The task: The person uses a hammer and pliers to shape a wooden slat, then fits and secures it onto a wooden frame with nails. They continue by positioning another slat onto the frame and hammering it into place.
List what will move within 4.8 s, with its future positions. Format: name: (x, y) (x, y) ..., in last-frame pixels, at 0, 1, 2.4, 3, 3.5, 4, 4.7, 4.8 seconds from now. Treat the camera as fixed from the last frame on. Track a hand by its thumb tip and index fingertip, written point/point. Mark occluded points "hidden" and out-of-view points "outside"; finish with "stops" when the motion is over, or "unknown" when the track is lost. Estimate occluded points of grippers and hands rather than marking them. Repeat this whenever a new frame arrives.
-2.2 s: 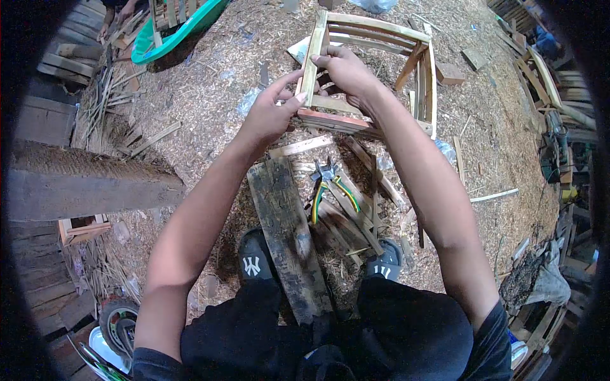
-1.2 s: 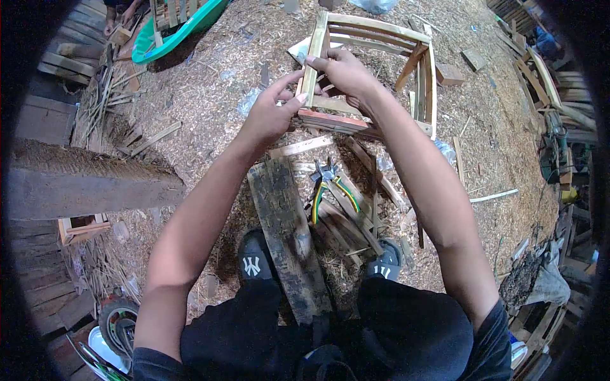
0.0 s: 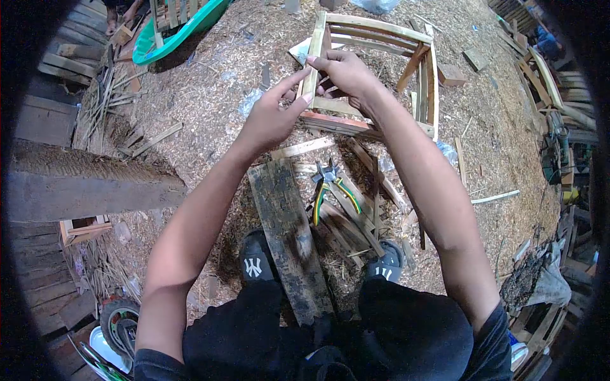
left hand: (307, 100)/(309, 71) (316, 93)/(315, 69) (308, 100)/(318, 74) (311, 107)/(316, 78) (303, 107)/(310, 76) (301, 87)/(303, 73) (323, 79)/(318, 80) (326, 80)/(320, 82)
right hand: (307, 59)/(310, 71) (392, 28)/(385, 32) (326, 32)/(328, 50) (316, 38)/(323, 55) (319, 35)/(325, 55) (318, 35)/(328, 55) (351, 119)/(359, 97) (357, 118)/(366, 102)

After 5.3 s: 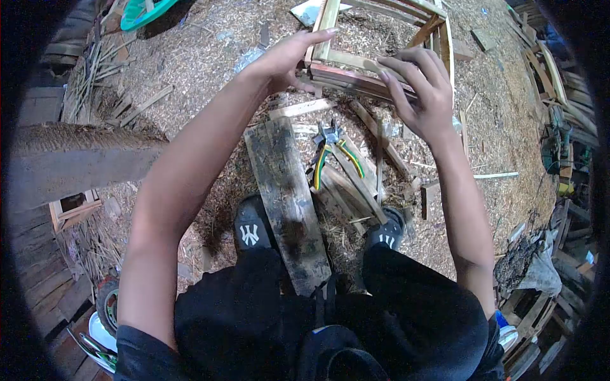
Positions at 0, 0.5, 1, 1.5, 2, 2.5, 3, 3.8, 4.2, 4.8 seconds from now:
small plastic bag of nails: (456, 124) (456, 124) (456, 124) (453, 126) (443, 120) (445, 125) stops
left hand: (335, 33)/(330, 42) (271, 76)/(269, 68) (299, 132)/(306, 112) (404, 159)/(400, 140) (403, 161)/(403, 141) (401, 164)/(402, 144) (368, 167)/(369, 146) (276, 77)/(277, 70) (304, 57)/(313, 32) (305, 59)/(315, 38)
right hand: (384, 74)/(386, 61) (364, 149)/(362, 137) (445, 160)/(449, 151) (453, 137)/(455, 130) (450, 129)/(449, 128) (459, 133)/(454, 132) (459, 128)/(451, 132) (481, 69)/(481, 60) (329, 38)/(330, 29) (329, 43)/(333, 37)

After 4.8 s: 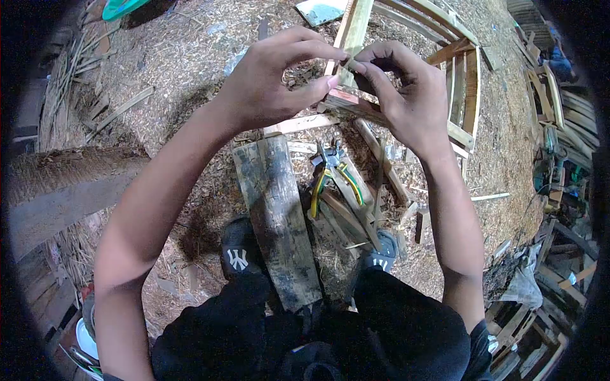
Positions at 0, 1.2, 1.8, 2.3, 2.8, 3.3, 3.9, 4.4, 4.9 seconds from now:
wooden-handled hammer: (353, 203) (353, 203) (353, 203) (353, 203) (353, 203) (353, 203) (343, 195) (374, 201) (410, 218)
green and yellow pliers: (333, 174) (333, 174) (333, 174) (333, 174) (333, 174) (333, 174) (333, 174) (347, 184) (372, 216)
small metal nail: (348, 61) (339, 66) (335, 66) (335, 71) (339, 70) (344, 71) stops
left hand: (324, 81)/(341, 56) (318, 91)/(338, 59) (320, 81)/(336, 62) (324, 74)/(333, 65) (323, 76)/(336, 69) (334, 77)/(335, 71) (341, 75)/(336, 71) (342, 78)/(340, 74) (338, 74)/(339, 70)
right hand: (360, 67)/(365, 59) (352, 75)/(352, 63) (353, 81)/(350, 67) (349, 81)/(350, 71) (345, 80)/(356, 74) (401, 161)/(399, 154) (351, 214)/(353, 197) (385, 222)/(389, 208) (410, 224)/(403, 235)

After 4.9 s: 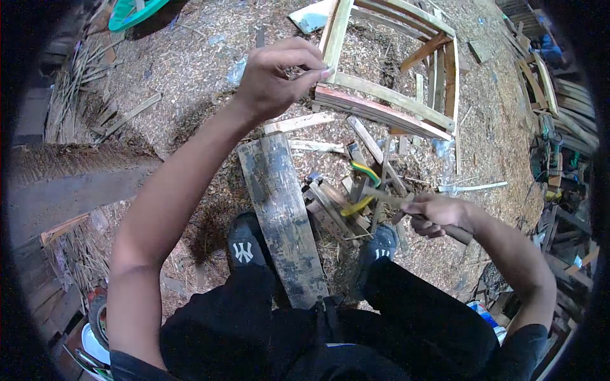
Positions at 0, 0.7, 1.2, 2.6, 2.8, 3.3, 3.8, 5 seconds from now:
wooden-handled hammer: (405, 205) (397, 106) (390, 75) (391, 77) (399, 72) (397, 69) (405, 67) (378, 85)
left hand: (324, 72)/(324, 68) (323, 73)/(322, 69) (325, 75)/(322, 71) (324, 76)/(321, 73) (323, 80)/(323, 69) (327, 83)/(347, 53) (325, 87)/(353, 64) (322, 88)/(338, 65)
right hand: (404, 207)/(399, 219) (425, 163)/(414, 119) (426, 126)/(411, 84) (425, 125)/(410, 85) (427, 116)/(417, 82) (419, 107)/(409, 79) (422, 102)/(418, 74) (423, 130)/(407, 95)

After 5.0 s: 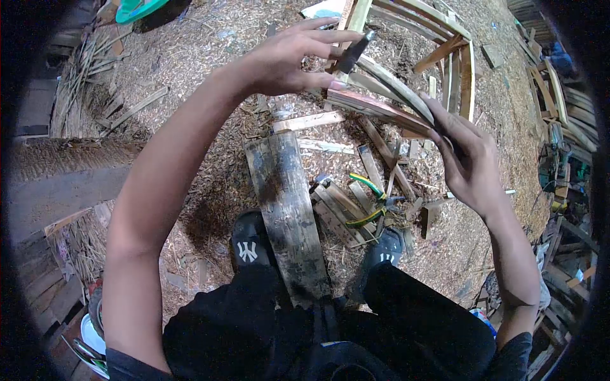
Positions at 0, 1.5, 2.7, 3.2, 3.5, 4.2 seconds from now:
wooden-handled hammer: (396, 88) (392, 87) (396, 84) (391, 90) (389, 91) (432, 73)
left hand: (335, 87)/(353, 64) (331, 80)/(354, 61) (333, 82)/(359, 59) (333, 80)/(359, 57) stops
right hand: (439, 137)/(424, 99) (431, 137)/(419, 101) (436, 130)/(428, 92) (432, 142)/(415, 110) (430, 138)/(418, 106) (446, 126)/(449, 87)

